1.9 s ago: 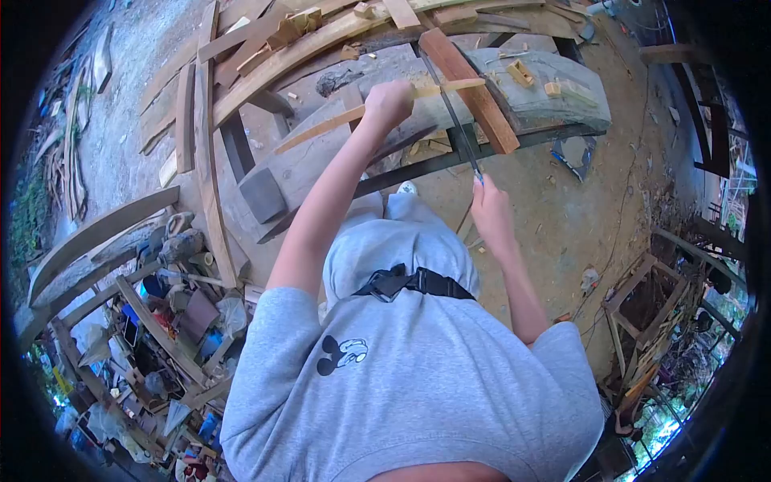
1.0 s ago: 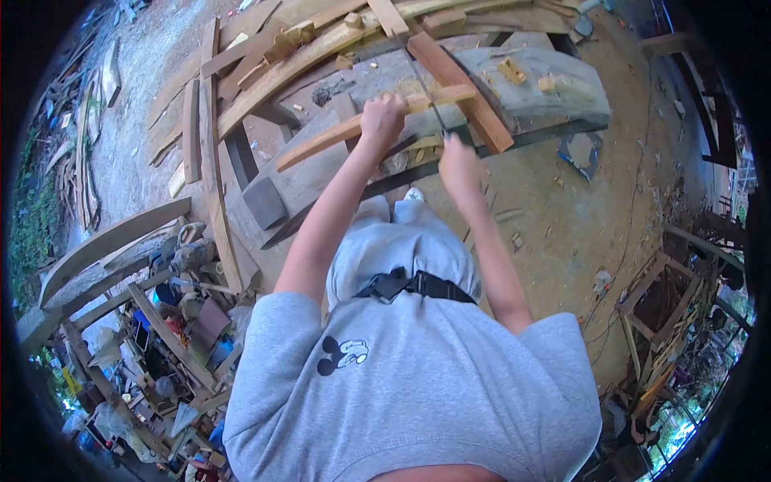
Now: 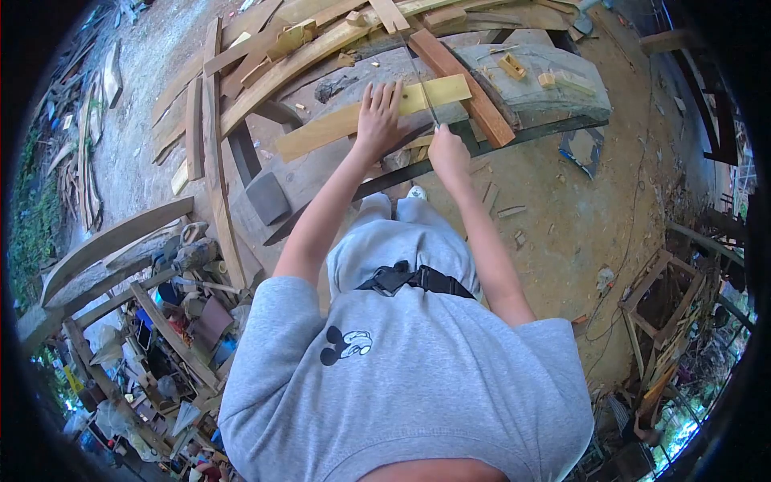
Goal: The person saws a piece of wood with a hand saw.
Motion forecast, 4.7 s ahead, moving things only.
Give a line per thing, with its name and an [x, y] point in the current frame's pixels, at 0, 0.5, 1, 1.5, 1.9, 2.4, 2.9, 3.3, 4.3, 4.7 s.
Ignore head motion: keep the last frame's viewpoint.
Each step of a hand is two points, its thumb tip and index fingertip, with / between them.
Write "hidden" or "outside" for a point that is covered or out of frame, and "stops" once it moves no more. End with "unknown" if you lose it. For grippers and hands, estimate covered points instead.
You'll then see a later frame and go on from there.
light wooden plank: [371, 113] [372, 109] [371, 105] [372, 106] [371, 106] [367, 107] [367, 105] [375, 107] [369, 91] [373, 92]
left hand: [408, 130]/[401, 87] [375, 155]/[377, 92] [397, 124]/[388, 81] [405, 109]/[403, 89] [403, 105]/[399, 84] [403, 105]/[398, 85] [405, 105]/[402, 81] [414, 111]/[409, 94] [409, 98]/[398, 94] [408, 99]/[398, 94]

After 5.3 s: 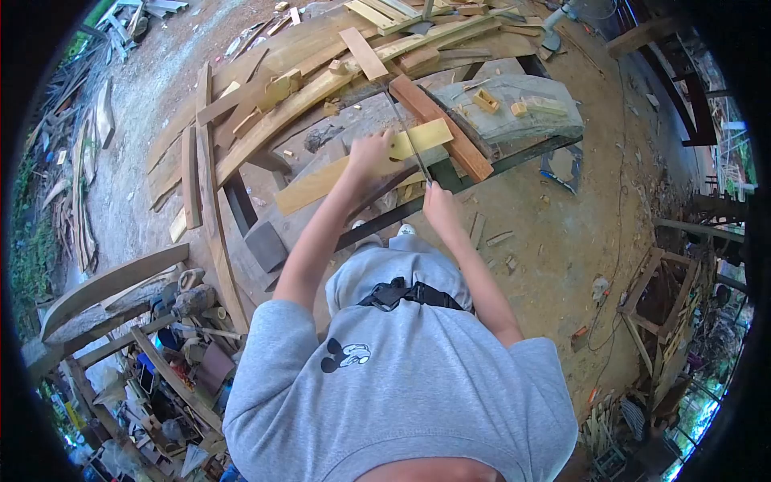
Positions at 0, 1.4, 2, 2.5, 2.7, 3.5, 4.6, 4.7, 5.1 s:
hand saw blade: [407, 134] [414, 150] [412, 146] [417, 155] [408, 144] hidden [403, 128] stops
blue saw handle wrap: [430, 184] [440, 212] [436, 202] hidden hidden hidden [421, 169] stops
right hand: [426, 185]/[430, 193] [438, 216]/[441, 221] [432, 203]/[435, 209] [435, 203]/[435, 205] [428, 182]/[427, 186] [427, 199]/[424, 206] [420, 168]/[425, 181] [421, 173]/[425, 187] [419, 169]/[423, 190]

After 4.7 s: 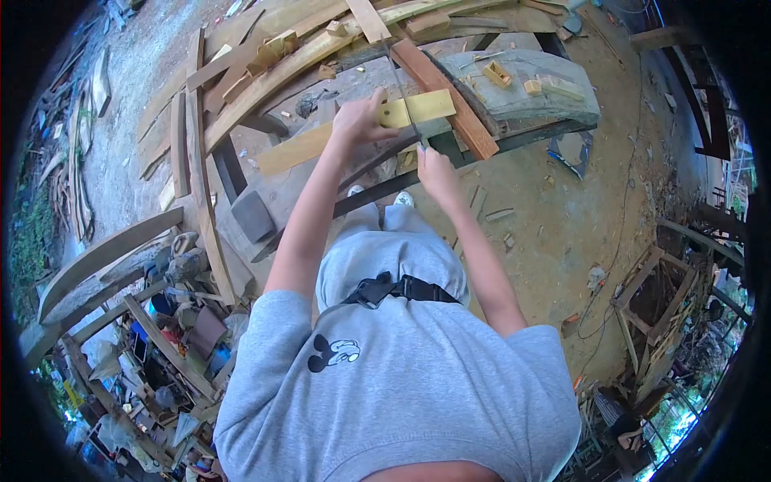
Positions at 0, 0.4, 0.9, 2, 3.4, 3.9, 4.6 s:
blue saw handle wrap: [424, 147] [419, 143] [422, 144] [422, 165] [424, 140] [423, 150] [424, 162]
right hand: [419, 147]/[423, 162] [417, 143]/[421, 165] [414, 151]/[422, 169] [415, 164]/[420, 177] [419, 140]/[425, 156] [418, 148]/[424, 164] [419, 158]/[422, 167]

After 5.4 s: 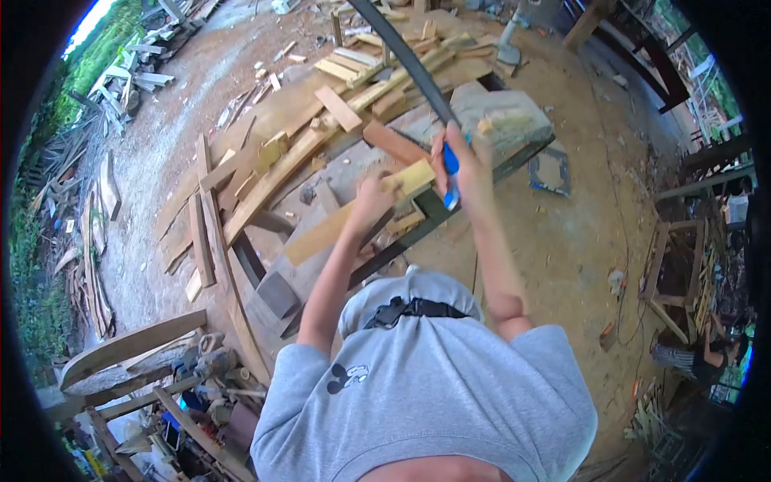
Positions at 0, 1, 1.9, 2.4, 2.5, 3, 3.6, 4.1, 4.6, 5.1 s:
hand saw blade: [404, 54] [295, 94] [321, 109] [284, 95] [293, 99] [275, 120] [264, 171] [256, 214] [266, 239] [268, 235]
blue saw handle wrap: [451, 169] [441, 191] [444, 178] [443, 189] [443, 195] [431, 202] [430, 203] [427, 205] [427, 213] [423, 207]
left hand: [393, 178]/[381, 161] [324, 103]/[341, 95] [352, 117]/[369, 115] [317, 97]/[342, 86] [332, 110]/[358, 100] [361, 150]/[380, 149] [348, 188]/[371, 187] [316, 212]/[351, 214] [314, 245]/[339, 241] [345, 223]/[361, 231]
right hand: [454, 124]/[439, 151] [416, 194]/[419, 198] [407, 179]/[411, 183] [414, 209]/[415, 196] [409, 219]/[412, 208] [402, 232]/[401, 222] [403, 229]/[405, 212] [398, 228]/[403, 212] [410, 226]/[404, 211] [396, 220]/[400, 206]

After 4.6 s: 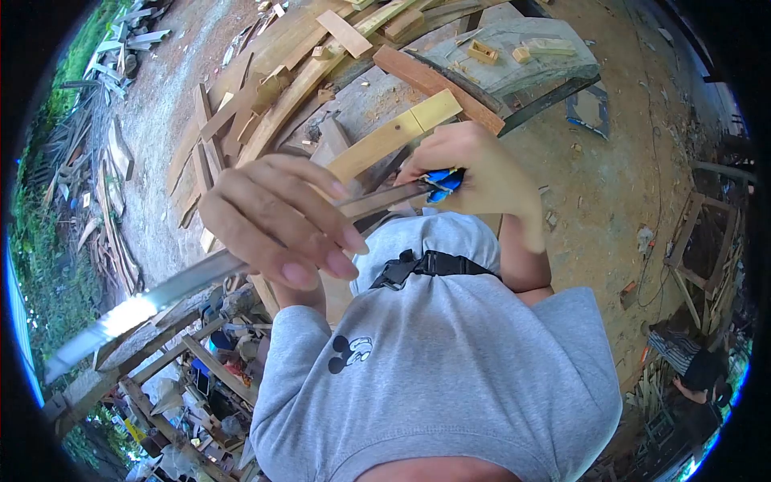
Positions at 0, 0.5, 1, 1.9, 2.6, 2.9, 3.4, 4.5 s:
hand saw blade: [217, 265] [219, 258] [351, 58] [330, 76] [339, 74] [301, 41] [262, 71] [392, 36]
blue saw handle wrap: [443, 182] [437, 174] [420, 153] [404, 165] [403, 172] [399, 182] [383, 197] [446, 161]
left hand: [263, 287]/[293, 283] [300, 254]/[323, 266] [336, 15]/[361, 17] [337, 62]/[363, 63] [357, 72]/[378, 74] [331, 66]/[358, 72] [302, 97]/[331, 104] [382, 89]/[401, 88]
right hand: [420, 198]/[412, 179] [400, 193]/[406, 171] [398, 115]/[379, 131] [384, 131]/[372, 155] [389, 144]/[387, 169] [374, 158]/[368, 162] [364, 168]/[369, 188] [431, 146]/[432, 165]

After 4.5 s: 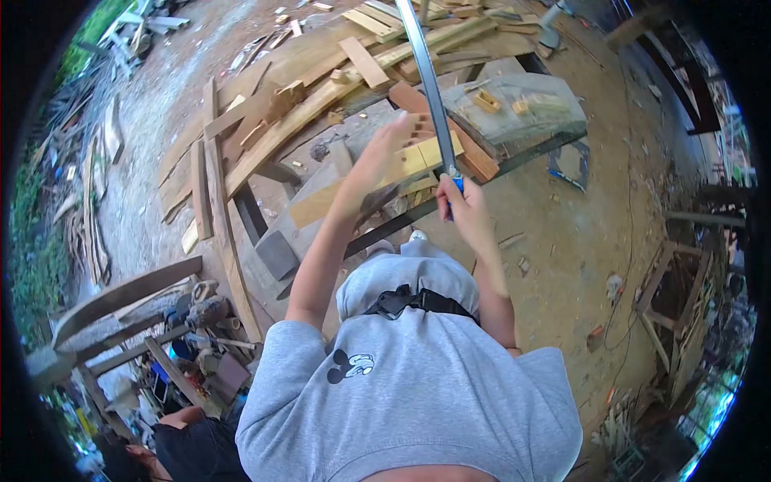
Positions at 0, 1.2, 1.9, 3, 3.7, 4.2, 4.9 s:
light wooden plank: [383, 172] [341, 129] [376, 150] [383, 149] [383, 149] [371, 146] [371, 148]
hand saw blade: [428, 75] [480, 135] [470, 109] [439, 148] [429, 151] [446, 119] [422, 133]
blue saw handle wrap: [454, 193] [471, 226] [459, 217] [427, 266] [423, 268] [466, 195] [446, 195]
left hand: [411, 120]/[425, 122] [345, 136]/[339, 131] [406, 141]/[395, 124] [435, 181]/[441, 176] [425, 182]/[431, 177] [402, 145]/[391, 120] [400, 151]/[389, 127]
right hand: [444, 178]/[441, 195] [470, 203]/[459, 210] [455, 194]/[448, 204] [417, 261]/[414, 264] [417, 265]/[407, 269] [461, 185]/[456, 198] [442, 193]/[448, 196]

